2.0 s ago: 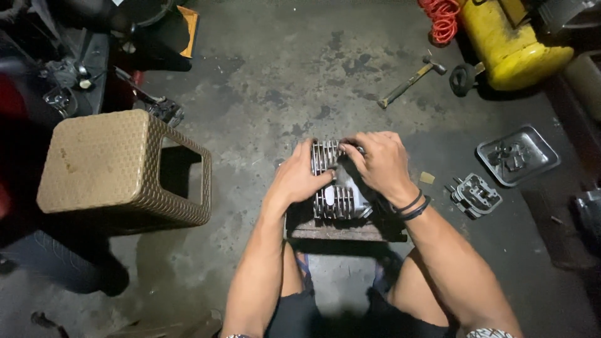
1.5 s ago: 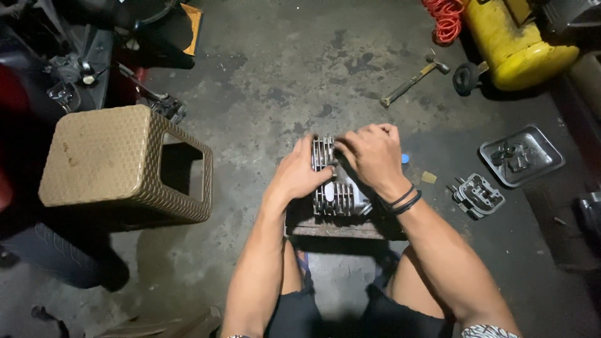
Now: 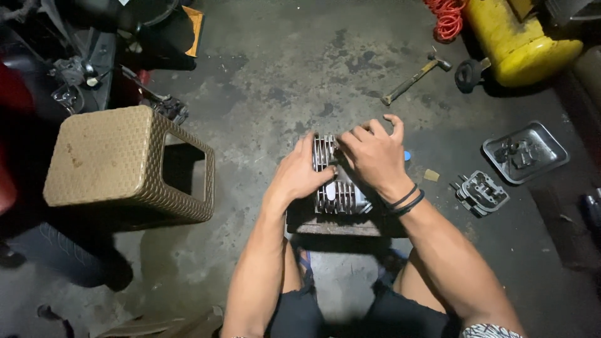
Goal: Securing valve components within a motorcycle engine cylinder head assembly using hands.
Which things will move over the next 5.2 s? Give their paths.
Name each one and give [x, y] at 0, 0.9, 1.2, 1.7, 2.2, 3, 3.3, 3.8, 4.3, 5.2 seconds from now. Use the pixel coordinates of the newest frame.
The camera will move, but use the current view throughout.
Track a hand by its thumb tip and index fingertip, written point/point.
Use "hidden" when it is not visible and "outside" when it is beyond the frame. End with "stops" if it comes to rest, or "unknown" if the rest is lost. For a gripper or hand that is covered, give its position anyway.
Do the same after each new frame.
small bent metal tool: hidden hidden hidden hidden [390, 158] [390, 158] [387, 152] [390, 131] [347, 144] [347, 156]
right hand: [341, 141]/[347, 143] [342, 161]/[347, 158] [343, 173]/[349, 172] [361, 159]/[361, 154] [405, 196]/[401, 188] [397, 167]/[403, 162] [388, 156]/[396, 147] [388, 134]/[391, 129] [343, 147]/[350, 144] [353, 156]/[357, 153]

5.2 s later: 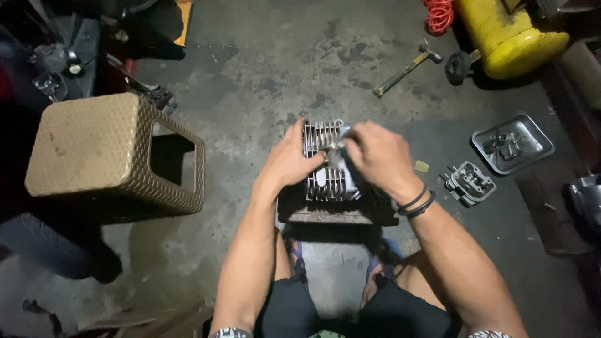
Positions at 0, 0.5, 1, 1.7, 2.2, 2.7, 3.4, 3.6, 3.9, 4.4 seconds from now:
small bent metal tool: [343, 143] [335, 149] [333, 141] [328, 152] [329, 141] [328, 153] [344, 145] [375, 125] [377, 130] [340, 150]
left hand: [322, 158]/[303, 123] [322, 155]/[302, 120] [322, 156]/[302, 120] [325, 157]/[303, 122] [323, 160]/[304, 121] [324, 158]/[304, 118] [312, 150]/[298, 122] [311, 152]/[298, 124] [300, 146]/[290, 123] [303, 141]/[292, 116]
right hand: [348, 144]/[352, 140] [338, 150]/[347, 150] [337, 140]/[346, 138] [331, 154]/[338, 152] [336, 144]/[344, 140] [332, 154]/[334, 148] [349, 145]/[350, 142] [376, 132]/[381, 125] [381, 134]/[380, 127] [350, 150]/[350, 147]

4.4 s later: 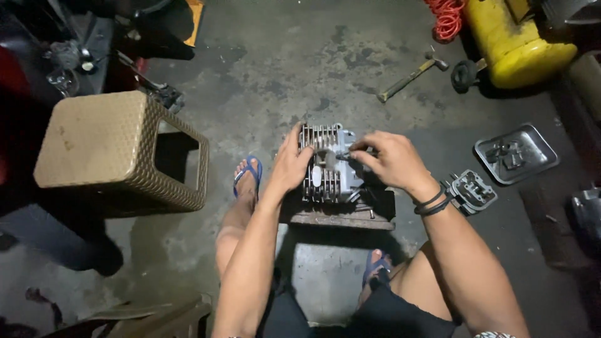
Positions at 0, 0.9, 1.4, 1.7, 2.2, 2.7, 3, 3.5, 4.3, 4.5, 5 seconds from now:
small bent metal tool: [348, 154] [336, 149] [351, 131] [339, 136] [329, 136] [324, 142] [317, 139] [326, 128] [321, 143] [320, 145] [329, 148]
left hand: [311, 148]/[300, 124] [302, 136]/[300, 139] [301, 143]/[300, 139] [301, 143]/[300, 134] [300, 145]/[296, 129] [302, 142]/[298, 133] [318, 168]/[297, 138] [319, 167]/[298, 137] [306, 142]/[292, 125] [305, 142]/[302, 125] [308, 148]/[306, 129]
right hand: [357, 154]/[357, 152] [338, 145]/[345, 142] [354, 137]/[356, 133] [340, 143]/[345, 136] [332, 138]/[334, 131] [329, 147]/[330, 140] [319, 143]/[322, 136] [323, 129]/[336, 127] [326, 149]/[331, 143] [325, 151]/[331, 144] [332, 153]/[337, 148]

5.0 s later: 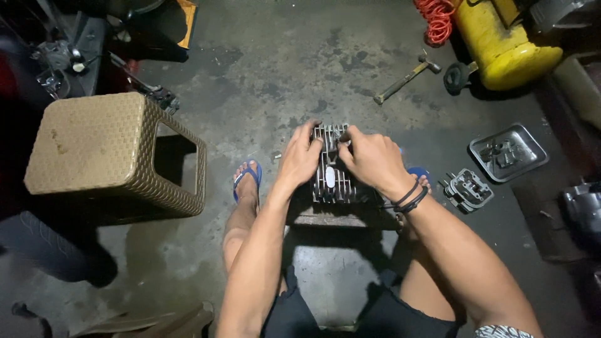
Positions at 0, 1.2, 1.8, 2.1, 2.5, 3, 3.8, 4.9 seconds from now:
finned metal cylinder head: [339, 164] [341, 173] [341, 174] [341, 175] [342, 178] [338, 183] stops
small bent metal tool: [342, 142] [369, 147] [370, 144] [370, 143] [385, 133] [378, 125] [367, 126] [401, 95]
left hand: [320, 141]/[318, 122] [335, 179]/[326, 138] [335, 181]/[326, 139] [336, 181]/[326, 140] [336, 186]/[325, 144] [335, 204]/[320, 169] [337, 206]/[318, 168] [335, 198]/[316, 165]
right hand: [345, 147]/[350, 143] [371, 151]/[376, 147] [372, 150]/[380, 145] [373, 146]/[379, 143] [382, 138]/[394, 136] [384, 127]/[384, 125] [378, 131]/[374, 123] [418, 97]/[418, 88]

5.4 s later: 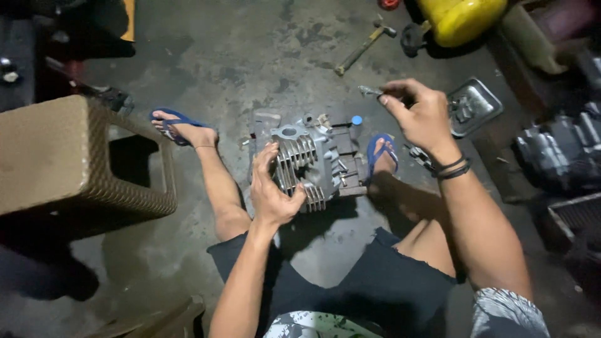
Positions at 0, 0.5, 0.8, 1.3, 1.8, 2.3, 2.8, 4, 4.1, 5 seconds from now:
small bent metal tool: [373, 92] [375, 111] [356, 160] [351, 176] [346, 182] [344, 183] [322, 160] [304, 161] stops
left hand: [305, 182]/[277, 151] [303, 177]/[275, 144] [306, 176]/[280, 139] [304, 187]/[278, 153] [303, 181]/[279, 154] [302, 176]/[279, 148] [304, 166]/[278, 134] [305, 173]/[281, 138] stops
right hand: [383, 100]/[385, 88] [388, 117]/[389, 107] [355, 166]/[359, 154] [356, 181]/[357, 172] [350, 187]/[350, 178] [348, 185]/[349, 179] [321, 161]/[323, 155] [312, 165]/[305, 160] [310, 166]/[305, 160] [308, 161]/[314, 159]

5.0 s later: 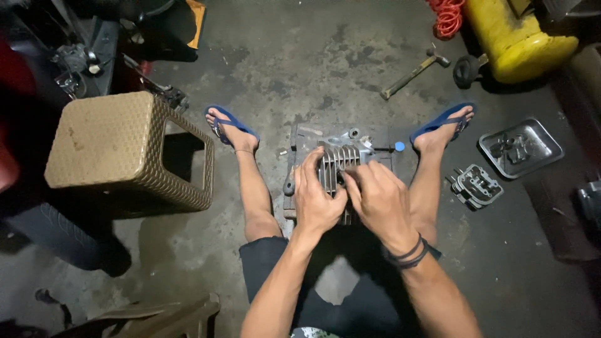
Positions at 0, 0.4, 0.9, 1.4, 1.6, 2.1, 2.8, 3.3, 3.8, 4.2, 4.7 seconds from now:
small bent metal tool: [341, 174] [341, 175] [344, 162] [348, 148] [346, 140] [341, 142] [341, 141] [341, 139] [341, 143] stops
left hand: [340, 191]/[322, 152] [338, 190]/[321, 150] [340, 181]/[323, 142] [339, 171]/[319, 135] stops
right hand: [344, 177]/[350, 176] [343, 177]/[349, 177] [344, 164]/[349, 161] [348, 151]/[345, 145] [344, 143]/[341, 139] [340, 148]/[344, 140] [338, 145]/[344, 140] [339, 143]/[342, 137] [339, 147]/[341, 141] [340, 145]/[343, 138] [339, 149]/[343, 143]

